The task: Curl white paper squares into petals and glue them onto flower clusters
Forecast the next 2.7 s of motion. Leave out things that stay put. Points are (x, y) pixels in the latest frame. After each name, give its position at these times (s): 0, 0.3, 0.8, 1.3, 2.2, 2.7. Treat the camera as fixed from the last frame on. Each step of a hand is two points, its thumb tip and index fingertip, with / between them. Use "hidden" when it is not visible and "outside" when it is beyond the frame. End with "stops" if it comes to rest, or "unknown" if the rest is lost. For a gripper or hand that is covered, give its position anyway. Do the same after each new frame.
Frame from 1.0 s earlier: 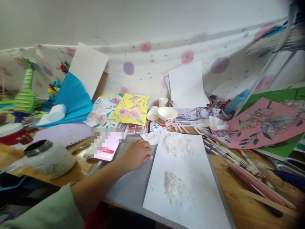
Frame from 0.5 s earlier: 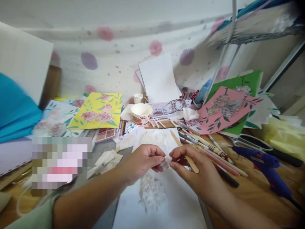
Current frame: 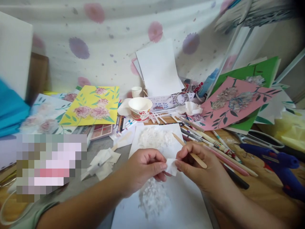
pointed wooden craft stick: (190, 151) (189, 151) (190, 160) (187, 158) (186, 157) (182, 159)
small white paper square: (171, 167) (169, 167) (169, 166) (167, 166) (163, 171) hidden
left hand: (171, 166)/(166, 169) (168, 166)/(163, 168) (164, 170)/(166, 174) (165, 173)/(164, 171) (159, 170)/(161, 175) (157, 174)/(156, 179)
right hand: (176, 161)/(181, 160) (176, 161)/(177, 157) (177, 172)/(178, 173) (175, 167)/(176, 165) (187, 146)/(185, 158) (182, 148)/(181, 161)

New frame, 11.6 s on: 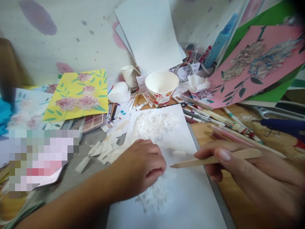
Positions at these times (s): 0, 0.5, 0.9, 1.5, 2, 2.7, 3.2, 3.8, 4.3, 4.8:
pointed wooden craft stick: (215, 160) (190, 162) (185, 160) (226, 148) (213, 157) (215, 162) (228, 173) (205, 176) (225, 162) (204, 173)
small white paper square: (165, 169) (161, 177) (158, 177) (176, 164) (175, 169) (176, 181) (176, 185) (167, 185) (170, 171) (166, 177)
left hand: (161, 169)/(161, 177) (158, 173)/(159, 178) (157, 170)/(157, 177) (173, 159)/(174, 161) (175, 170)/(177, 167) (171, 167)/(172, 172) (174, 192)/(177, 187) (163, 177)/(165, 185) (162, 168)/(164, 173) (161, 177)/(157, 182)
right hand: (215, 154)/(207, 166) (185, 151)/(188, 171) (183, 145)/(184, 160) (226, 133)/(219, 144) (216, 140)/(210, 151) (216, 145)/(211, 155) (222, 156)/(225, 182) (199, 162)/(205, 187) (222, 151)/(215, 159) (198, 161)/(201, 182)

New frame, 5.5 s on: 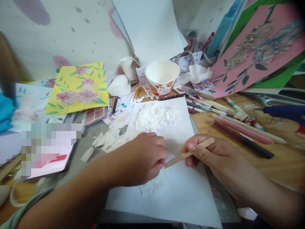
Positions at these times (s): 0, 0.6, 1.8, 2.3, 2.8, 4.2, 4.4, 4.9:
pointed wooden craft stick: (189, 153) (195, 157) hidden (241, 145) hidden (205, 156) (206, 166) (204, 167)
small white paper square: hidden hidden hidden (143, 140) (176, 168) (165, 175) stops
left hand: (161, 162)/(160, 169) (158, 164)/(158, 170) (129, 136)/(135, 127) (137, 131)/(138, 134) (171, 162)/(172, 167) (158, 178)/(165, 180) (160, 189)/(166, 191) (157, 187)/(149, 194)
right hand: (186, 143)/(187, 157) (193, 142)/(194, 155) unknown

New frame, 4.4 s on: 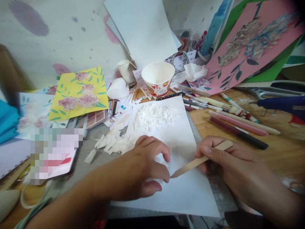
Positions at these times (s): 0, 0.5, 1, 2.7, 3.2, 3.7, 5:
pointed wooden craft stick: (202, 160) (200, 160) (196, 165) hidden hidden (239, 155) (236, 206)
small white paper square: hidden hidden hidden hidden (128, 139) (158, 149) hidden
left hand: (160, 185)/(166, 186) (157, 183)/(150, 189) (155, 185)/(154, 189) (129, 148)/(131, 139) (126, 133)/(127, 137) (149, 145)/(150, 149) (159, 176)/(160, 181)
right hand: (198, 143)/(199, 156) (195, 145)/(196, 160) (194, 155)/(193, 170) unknown

